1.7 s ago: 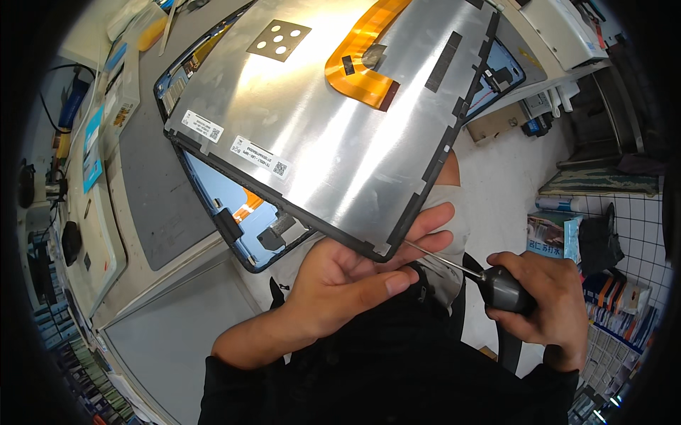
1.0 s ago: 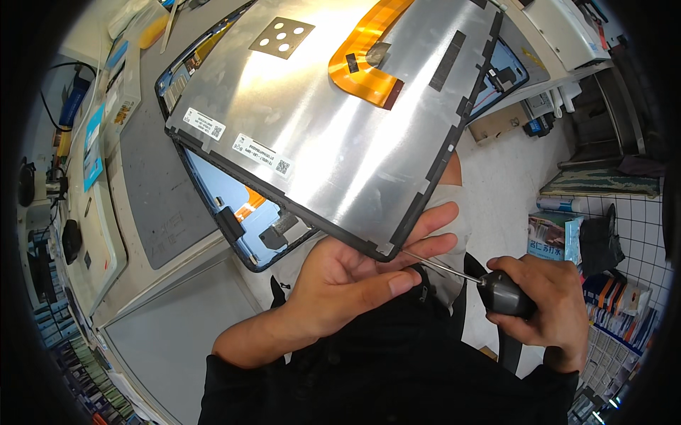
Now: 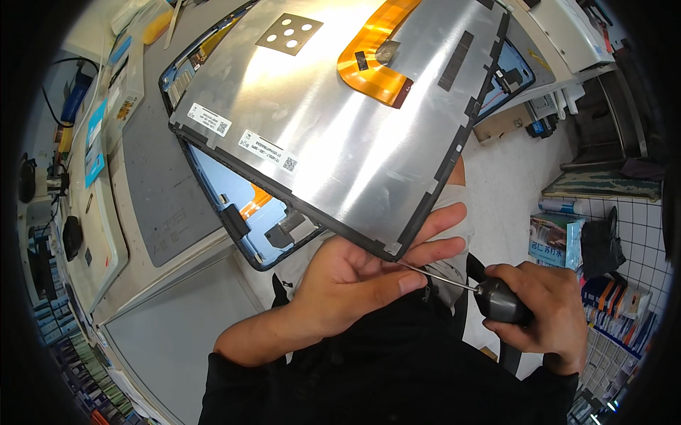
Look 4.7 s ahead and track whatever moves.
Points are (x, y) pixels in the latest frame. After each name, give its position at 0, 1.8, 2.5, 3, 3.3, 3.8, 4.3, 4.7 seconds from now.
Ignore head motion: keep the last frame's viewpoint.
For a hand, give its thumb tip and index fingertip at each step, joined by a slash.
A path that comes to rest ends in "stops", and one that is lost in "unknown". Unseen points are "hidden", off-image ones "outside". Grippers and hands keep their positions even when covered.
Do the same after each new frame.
black rotary tool with thin metal shaft: (500, 301) (502, 308) (499, 313) (502, 311) (497, 305) (470, 299) (476, 295) (486, 278)
left hand: (414, 279)/(427, 195) (377, 270)/(380, 259) (352, 281)/(350, 286) (357, 280)/(379, 276) (379, 288)/(398, 278) (368, 274)/(370, 274) (374, 237)/(375, 241) (403, 195)/(393, 187)
right hand: (487, 321)/(496, 270) (491, 333)/(499, 279) (483, 336)/(495, 283) (486, 331)/(494, 279) (486, 326)/(493, 276) (477, 318)/(480, 277) (481, 313)/(482, 276) (472, 305)/(478, 256)

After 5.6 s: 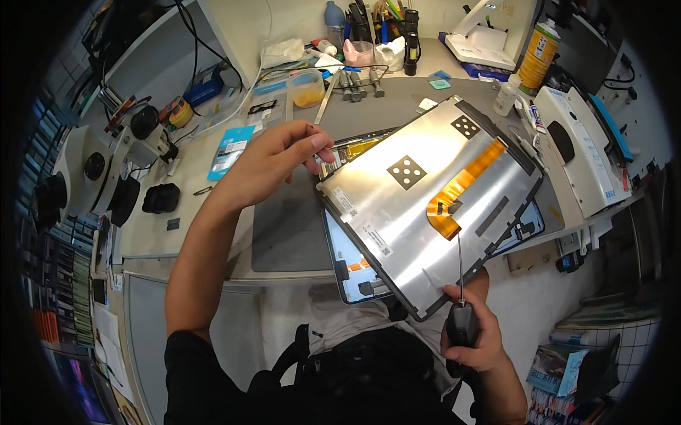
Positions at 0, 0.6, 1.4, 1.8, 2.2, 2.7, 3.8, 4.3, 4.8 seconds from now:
silver display panel with orange flex cable: (436, 200) (456, 227) (445, 227) (431, 221) (432, 208) (407, 191) (451, 212) (451, 214) (431, 201)
black rotary tool with thin metal shaft: (462, 328) (492, 348) (496, 343) (504, 331) (542, 348) (523, 376) (509, 391) (508, 390) (498, 393)
left hand: (322, 137)/(328, 147) (347, 367)/(355, 356) (415, 339)/(427, 330) (422, 341)/(434, 328) (438, 320)/(449, 313) (430, 318)/(445, 304) (485, 328)/(489, 332) (477, 334)/(483, 338) (454, 337)/(466, 332)
right hand: (441, 357)/(449, 289) (477, 372)/(481, 320) (488, 371)/(484, 321) (492, 353)/(494, 302) (523, 364)/(540, 313) (503, 394)/(522, 349) (490, 405)/(511, 367) (489, 402)/(507, 365) (479, 406)/(494, 368)

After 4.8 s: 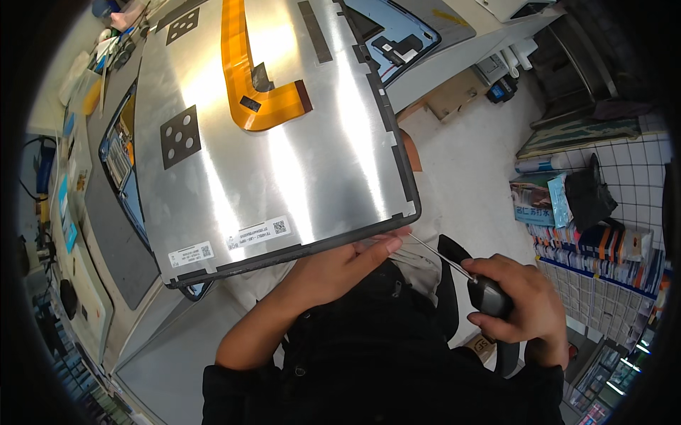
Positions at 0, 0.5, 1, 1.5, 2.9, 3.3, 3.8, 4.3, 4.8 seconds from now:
black rotary tool with thin metal shaft: (490, 296) (476, 301) (476, 304) (474, 305) (486, 312) stops
left hand: (387, 246)/(403, 228) (392, 270)/(412, 213) (394, 273)/(413, 209) (396, 274)/(415, 211) (392, 270)/(417, 210) (391, 269)/(417, 211) (395, 269)/(420, 210) (398, 266)/(423, 210) (397, 249)/(422, 208)
right hand: (473, 320)/(466, 266) (459, 327)/(454, 270) (457, 329)/(454, 271) (455, 329)/(453, 273) (469, 334)/(468, 271) (467, 333)/(466, 273) (467, 332)/(466, 273) (466, 336)/(464, 278) (464, 332)/(464, 271)

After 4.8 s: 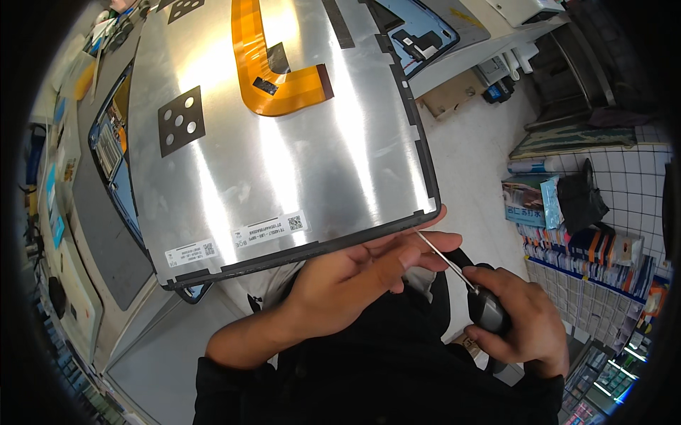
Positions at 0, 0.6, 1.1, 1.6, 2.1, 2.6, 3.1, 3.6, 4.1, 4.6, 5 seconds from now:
silver display panel with orange flex cable: (240, 82) (243, 81) (243, 81) (243, 81) (242, 82) (243, 83) (241, 84) (242, 83) (242, 95) stops
black rotary tool with thin metal shaft: (487, 310) (489, 312) (487, 312) (487, 313) (487, 312) (488, 313) (487, 314) (495, 308) (483, 318) (253, 390) (81, 368)
left hand: (410, 249)/(432, 208) (411, 237)/(435, 210) (411, 241)/(438, 209) (410, 243)/(441, 210) (411, 244)/(441, 210) (412, 246)/(442, 208) (414, 249)/(441, 208) (422, 248)/(440, 207) (416, 338)/(443, 249) (380, 399)/(406, 324) (114, 396)/(82, 328)
right hand: (467, 331)/(470, 271) (472, 335)/(472, 274) (470, 331)/(469, 271) (470, 333)/(469, 272) (470, 332)/(467, 275) (471, 332)/(468, 275) (469, 334)/(468, 275) (475, 331)/(478, 269) (453, 347)/(457, 287) (277, 413)/(212, 365) (424, 234)/(451, 222)

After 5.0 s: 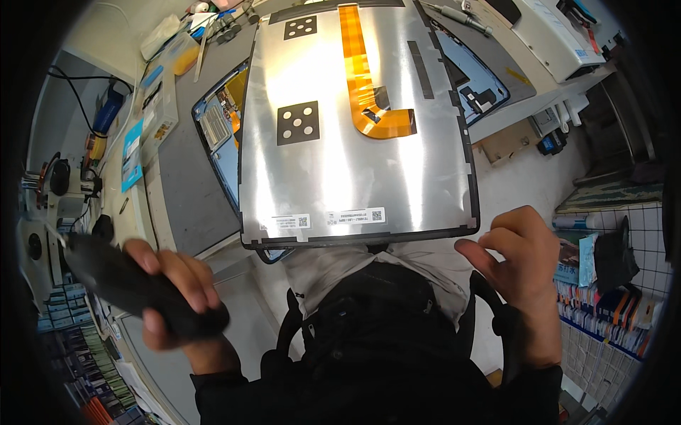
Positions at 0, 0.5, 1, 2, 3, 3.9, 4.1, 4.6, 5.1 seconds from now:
silver display panel with orange flex cable: (348, 114) (348, 111) (351, 103) (359, 101) (353, 103) (354, 104) (353, 105) (351, 105) (356, 110)
black rotary tool with thin metal shaft: (130, 284) (161, 190) (170, 189) (212, 175) (192, 193) (190, 195) (190, 195) (189, 200) (212, 194)
left hand: (156, 317)/(149, 253) (171, 211)/(202, 173) (191, 221)/(202, 196) (223, 224)/(229, 200) (218, 220)/(218, 201) (217, 222)/(210, 205) (216, 224)/(210, 204) (213, 229)/(219, 208) (227, 233)/(231, 217)
right hand: (464, 247)/(485, 237) (477, 218)/(494, 211) (481, 239)/(479, 219) (481, 213)/(484, 206) (463, 221)/(481, 212) (485, 227)/(503, 215) (483, 230)/(488, 213) (492, 224)/(484, 205) (486, 217)/(492, 215)

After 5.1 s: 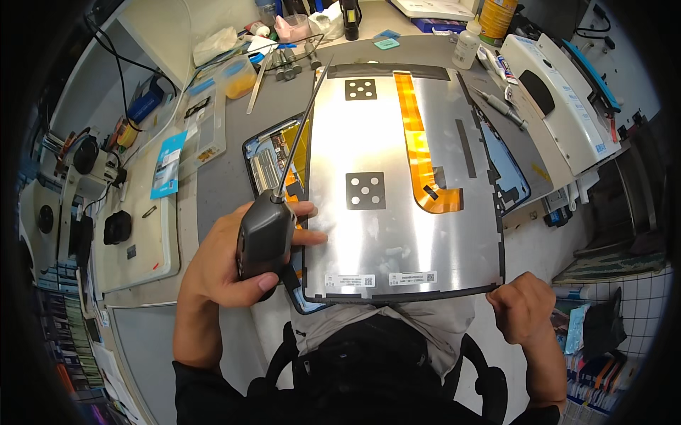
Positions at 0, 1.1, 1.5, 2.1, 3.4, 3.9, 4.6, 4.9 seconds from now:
silver display panel with orange flex cable: (402, 185) (400, 181) (399, 180) (409, 183) (416, 179) stops
black rotary tool with thin metal shaft: (266, 239) (245, 238) (246, 237) (246, 238) (215, 306) (497, 368) (486, 367) (485, 367)
left hand: (280, 281)/(277, 261) (269, 273)/(263, 245) (270, 274)/(263, 247) (273, 274)/(262, 247) (239, 376)/(256, 331) (464, 405)/(468, 361) (438, 325)/(464, 280) (437, 327)/(463, 281)
right hand: (492, 294)/(498, 294) (500, 304)/(499, 290) (499, 297)/(499, 283) (498, 291)/(509, 283) (497, 313)/(520, 313) (477, 398)/(494, 339) (470, 388)/(484, 336) (470, 387)/(484, 336)

